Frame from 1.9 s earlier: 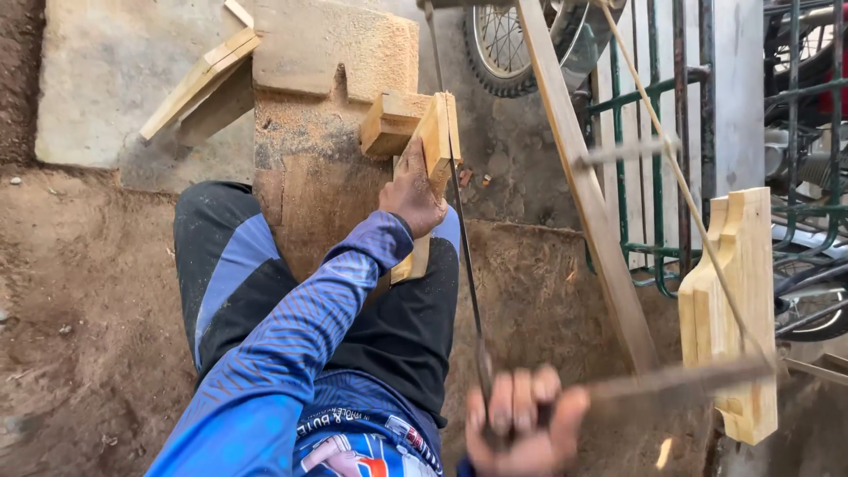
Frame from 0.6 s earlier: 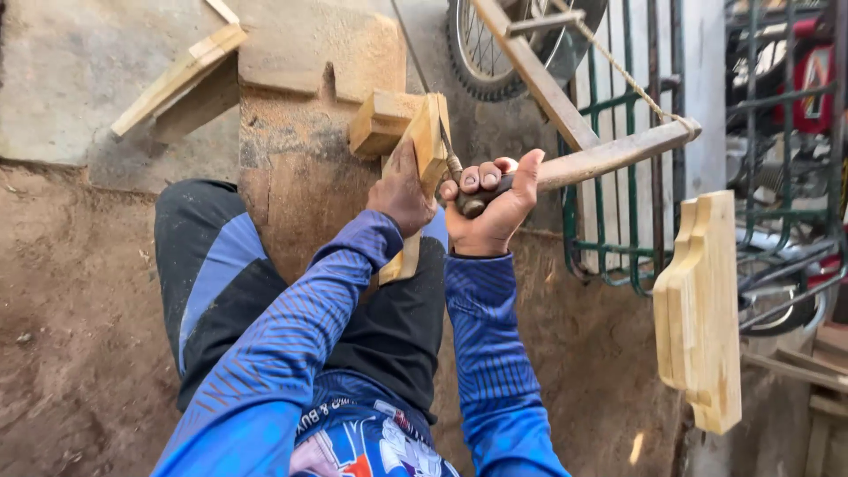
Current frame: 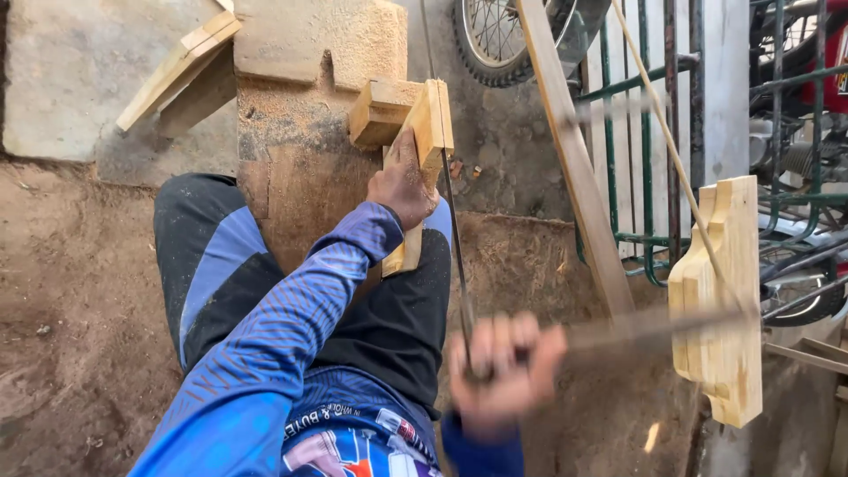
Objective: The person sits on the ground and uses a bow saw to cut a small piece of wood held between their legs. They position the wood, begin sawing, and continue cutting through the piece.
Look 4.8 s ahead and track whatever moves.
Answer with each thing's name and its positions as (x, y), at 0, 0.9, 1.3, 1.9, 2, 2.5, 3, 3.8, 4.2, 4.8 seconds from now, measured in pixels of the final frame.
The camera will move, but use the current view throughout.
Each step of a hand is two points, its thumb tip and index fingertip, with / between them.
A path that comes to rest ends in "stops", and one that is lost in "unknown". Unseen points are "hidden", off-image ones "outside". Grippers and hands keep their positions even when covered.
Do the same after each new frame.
wooden bow saw: (578, 166) (563, 97) (576, 172) (564, 140) (567, 109) (565, 120) (565, 128) (561, 84) (557, 89) (551, 63)
left hand: (431, 187)/(400, 123) (438, 195)/(399, 125) (435, 206)/(399, 115) (433, 204)/(398, 117) stops
right hand: (559, 321)/(516, 327) (532, 193)/(497, 204) (535, 327)/(503, 334) (515, 262)/(488, 279) (512, 215)/(484, 232) (502, 244)/(481, 256) (502, 272)/(479, 283) (519, 226)/(492, 234) (526, 230)/(493, 250) (526, 188)/(497, 209)

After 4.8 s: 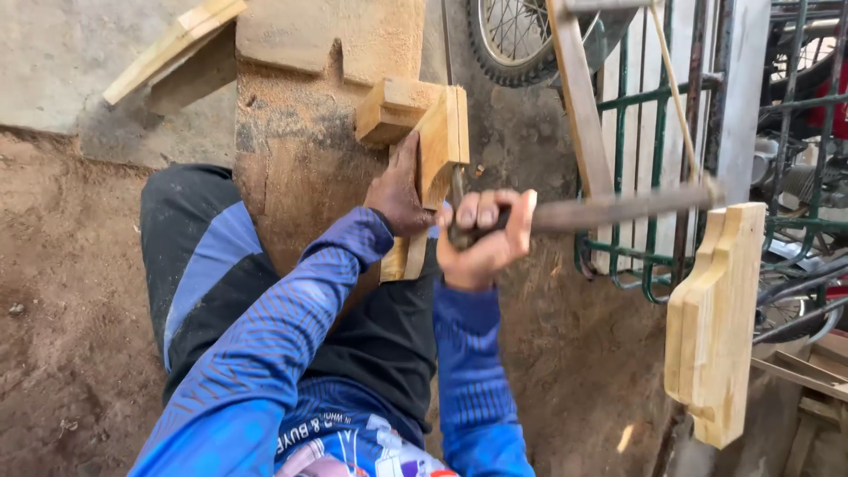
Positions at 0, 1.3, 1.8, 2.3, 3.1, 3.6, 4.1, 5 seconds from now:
wooden bow saw: (579, 99) (566, 81) (556, 80) (592, 176) (570, 110) (584, 133) (591, 164) (586, 245)
right hand: (539, 225)/(508, 243) (554, 220)/(520, 236) (577, 182)/(536, 194) (612, 359)/(563, 363) (571, 221)/(532, 236) (540, 241)/(509, 257) (520, 277)/(494, 284) (512, 428)/(490, 419)

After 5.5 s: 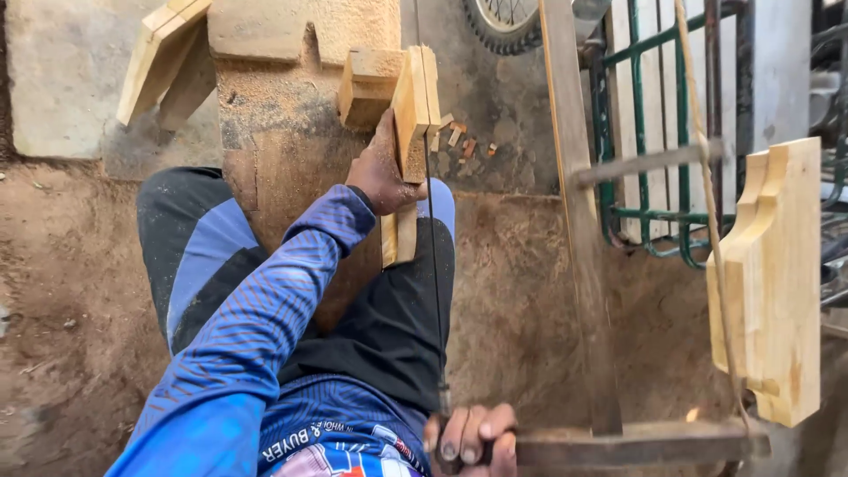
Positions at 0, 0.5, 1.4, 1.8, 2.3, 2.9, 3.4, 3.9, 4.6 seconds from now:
wooden bow saw: (578, 205) (567, 125) (589, 112) (584, 184) (564, 137) (564, 157) (558, 140) (545, 96) (557, 134)
left hand: (427, 193)/(383, 108) (425, 193)/(403, 144) (424, 185)/(403, 132) (428, 189)/(391, 108) (420, 191)/(380, 107) stops
right hand: (515, 417)/(490, 407) (492, 217)/(474, 222) (500, 222)/(472, 205) (531, 409)/(497, 405) (512, 334)/(474, 336) (509, 360)/(479, 370) (502, 342)/(474, 346) (494, 288)/(470, 301) (535, 366)/(503, 377)

